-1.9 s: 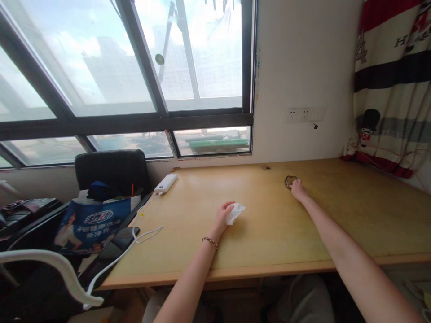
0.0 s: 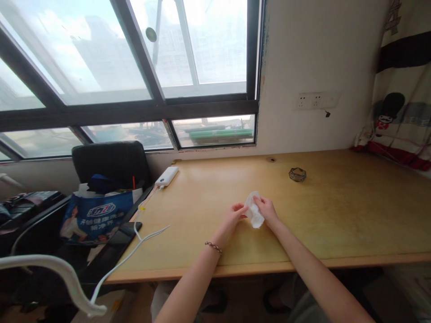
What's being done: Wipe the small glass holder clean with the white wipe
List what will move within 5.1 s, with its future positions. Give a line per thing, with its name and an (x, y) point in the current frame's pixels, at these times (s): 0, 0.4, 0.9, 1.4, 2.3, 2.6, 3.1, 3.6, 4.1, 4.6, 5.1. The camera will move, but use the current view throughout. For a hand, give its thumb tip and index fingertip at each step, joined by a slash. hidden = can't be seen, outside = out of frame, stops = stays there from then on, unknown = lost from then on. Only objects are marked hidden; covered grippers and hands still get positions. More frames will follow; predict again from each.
white wipe: (254, 210) (249, 203) (248, 202) (246, 213) (249, 208) (247, 204) (247, 203) (252, 204) (253, 203) (253, 210) (243, 200)
left hand: (247, 206)/(248, 208) (241, 203)/(241, 205) (254, 214)/(249, 200) (243, 205)/(244, 203) (247, 208)/(248, 206) (243, 206)/(244, 205) (239, 205)/(241, 202) (241, 211)/(244, 209) (239, 205)/(240, 206) (254, 224)/(259, 214) (247, 210)/(253, 206)
right hand: (255, 197)/(252, 199) (257, 197)/(256, 197) (256, 199)/(252, 194) (253, 201)/(252, 196) (254, 200)/(256, 191) (253, 202)/(252, 201) (258, 201)/(255, 199) (262, 195)/(258, 194) (260, 196)/(261, 189) (257, 199)/(257, 191) (260, 193)/(250, 192)

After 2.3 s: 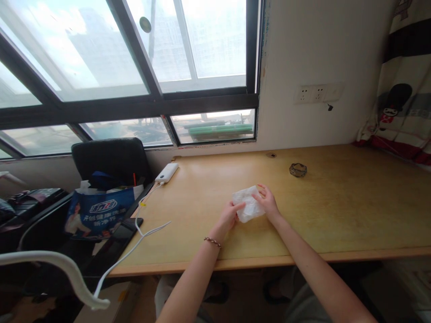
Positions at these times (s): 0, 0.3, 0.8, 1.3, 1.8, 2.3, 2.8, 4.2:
white wipe: (249, 204) (247, 200) (247, 199) (252, 199) (253, 199) (253, 206) (243, 195) (251, 199)
left hand: (246, 204)/(248, 201) (243, 201)/(244, 201) (239, 200)/(240, 198) (241, 207)/(244, 205) (239, 201)/(240, 202) (254, 219)/(259, 210) (247, 205)/(253, 201) (247, 208)/(253, 208)
right hand: (254, 195)/(256, 187) (253, 197)/(252, 196) (257, 197)/(255, 194) (262, 191)/(258, 189) (260, 192)/(261, 184) (257, 195)/(257, 187) (260, 189)/(250, 188) (262, 188)/(253, 186)

